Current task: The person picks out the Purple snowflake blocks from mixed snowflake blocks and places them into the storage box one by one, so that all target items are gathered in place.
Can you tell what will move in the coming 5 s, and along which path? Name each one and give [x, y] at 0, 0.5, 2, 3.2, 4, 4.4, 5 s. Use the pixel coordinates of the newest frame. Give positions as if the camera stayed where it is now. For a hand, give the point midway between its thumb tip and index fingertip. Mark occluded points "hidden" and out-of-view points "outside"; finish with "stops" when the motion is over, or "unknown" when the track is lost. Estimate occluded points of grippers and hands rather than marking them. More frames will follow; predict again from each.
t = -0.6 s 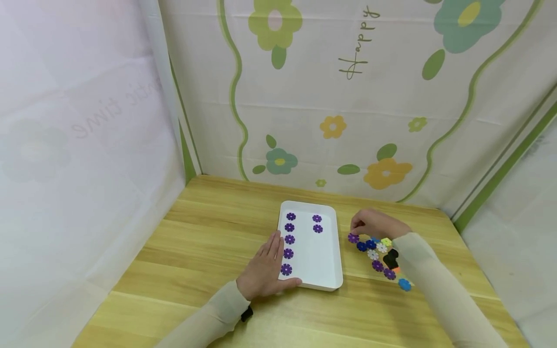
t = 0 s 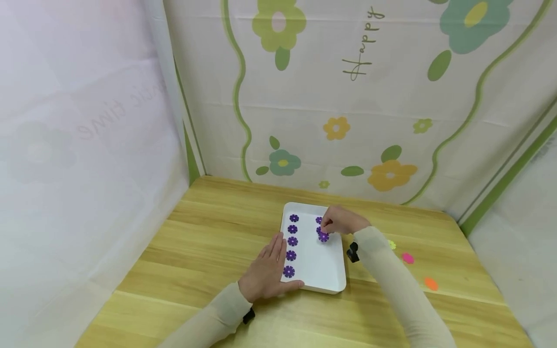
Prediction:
purple snowflake block: hidden hidden [392, 276] [362, 272] [324, 253] [322, 256] [321, 258]
right hand: [324, 234] [320, 239] [392, 279] [368, 271] [326, 252] [322, 254] [344, 249]

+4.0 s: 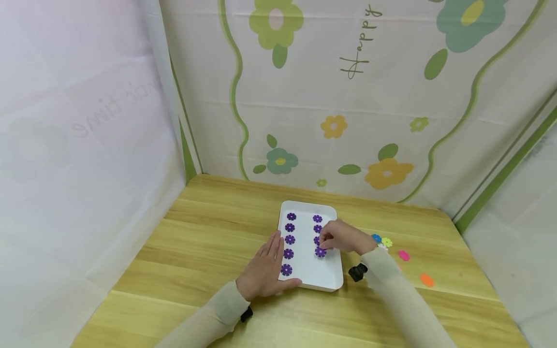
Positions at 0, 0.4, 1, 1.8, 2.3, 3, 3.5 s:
purple snowflake block: [378, 266] [378, 266] [378, 266] [378, 266] [378, 265] [355, 257] [326, 256]
right hand: [323, 250] [319, 252] [341, 248] [379, 268] [377, 272] [360, 258] [328, 255]

